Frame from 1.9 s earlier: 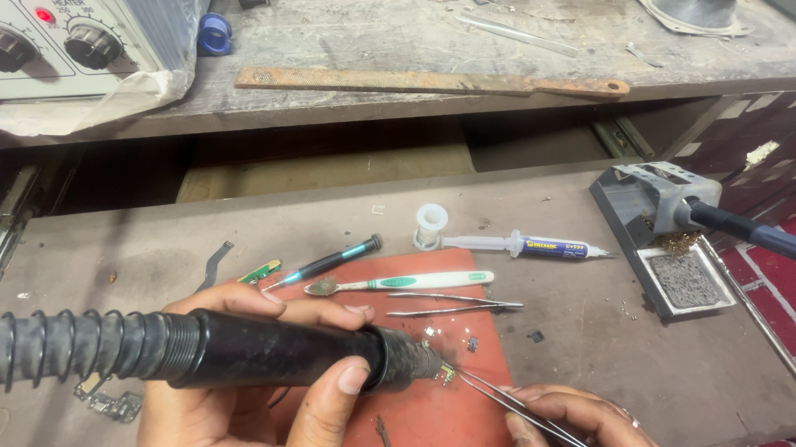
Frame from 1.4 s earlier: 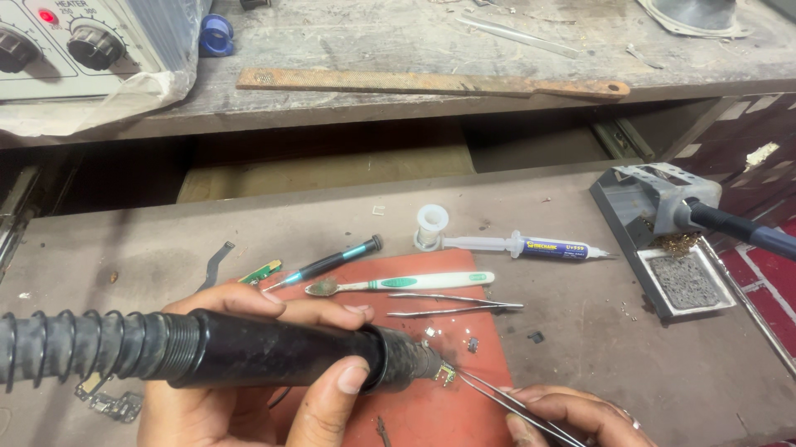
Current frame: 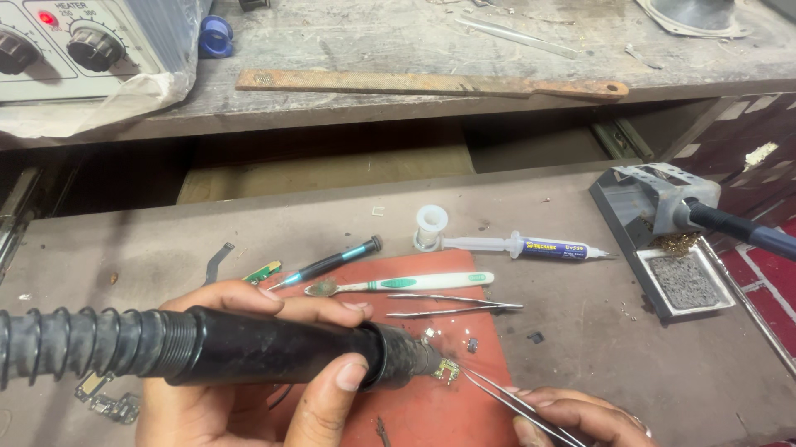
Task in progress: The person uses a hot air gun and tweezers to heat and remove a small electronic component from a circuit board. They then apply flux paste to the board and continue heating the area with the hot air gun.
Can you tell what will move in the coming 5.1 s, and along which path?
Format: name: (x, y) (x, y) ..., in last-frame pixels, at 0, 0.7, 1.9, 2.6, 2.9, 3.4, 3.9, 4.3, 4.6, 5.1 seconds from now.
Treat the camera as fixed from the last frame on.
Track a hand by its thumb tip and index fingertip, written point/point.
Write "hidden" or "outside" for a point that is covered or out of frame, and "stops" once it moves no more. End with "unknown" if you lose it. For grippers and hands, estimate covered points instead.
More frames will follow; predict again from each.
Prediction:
black hot air gun: (284, 349) (265, 351) (270, 350) (263, 349) (264, 349) (266, 350) (270, 352) (274, 354) (283, 353) (292, 353)
metal tweezers: (527, 411) (544, 409) (559, 416) (574, 405) (567, 399) (565, 399) (565, 406) (564, 406) (563, 404) (559, 412)
left hand: (348, 351)/(270, 302) (339, 344)/(250, 297) (346, 347)/(257, 295) (340, 347)/(249, 299) (340, 348)/(252, 296) (339, 353)/(252, 302) (342, 351)/(256, 298) (349, 352)/(262, 302) (359, 360)/(272, 304) (366, 361)/(281, 305)
right hand: (521, 406)/(547, 406) (541, 410)/(558, 408) (551, 412)/(576, 403) (569, 405)/(581, 391) (546, 393)/(558, 376) (536, 389)/(548, 374) (533, 392)/(547, 380) (533, 395)/(547, 382) (530, 396)/(545, 383) (526, 396)/(540, 390)

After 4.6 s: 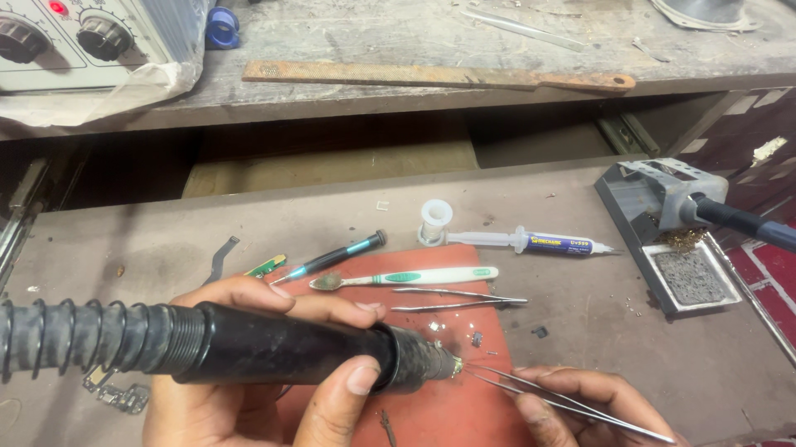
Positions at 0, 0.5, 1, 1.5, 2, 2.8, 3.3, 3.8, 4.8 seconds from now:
black hot air gun: (289, 349) (297, 349) (298, 350) (257, 344) (246, 341) (271, 339) (269, 338) (267, 337) (274, 339)
metal tweezers: (567, 404) (564, 410) (567, 408) (572, 409) (567, 402) (544, 378) (582, 367) (549, 345) (474, 292)
left hand: (364, 357)/(277, 299) (372, 357)/(286, 301) (368, 362)/(289, 303) (331, 339)/(238, 292) (317, 335)/(222, 293) (327, 331)/(244, 288) (328, 332)/(246, 288) (335, 336)/(245, 285) (339, 337)/(253, 285)
right hand: (534, 394)/(550, 382) (530, 395)/(544, 389) (531, 396)/(548, 386) (535, 397)/(550, 385) (521, 389)/(538, 379) (510, 375)/(529, 356) (548, 353)/(560, 343) (524, 335)/(499, 283) (548, 247)/(528, 210)

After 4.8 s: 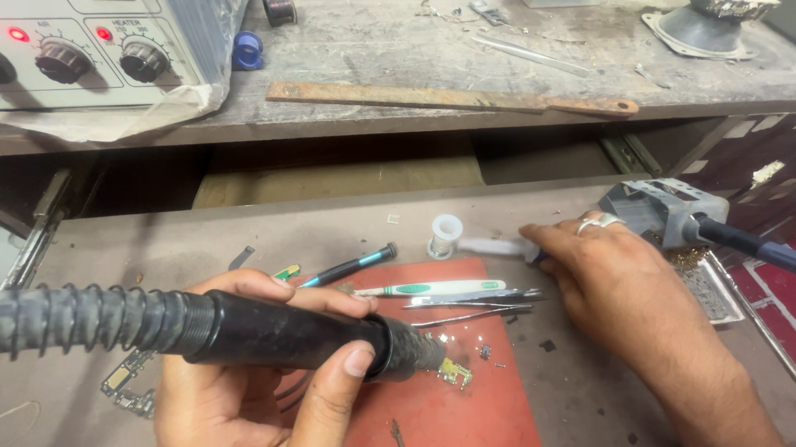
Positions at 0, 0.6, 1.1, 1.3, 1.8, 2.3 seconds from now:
flux paste syringe: (527, 251) (673, 324) (590, 343) (587, 342) (579, 344) (576, 347)
right hand: (554, 261)/(535, 225) (637, 333)/(643, 313) (573, 357)/(712, 283) (569, 354)/(704, 288) (565, 352)/(687, 289) (563, 353)/(678, 292)

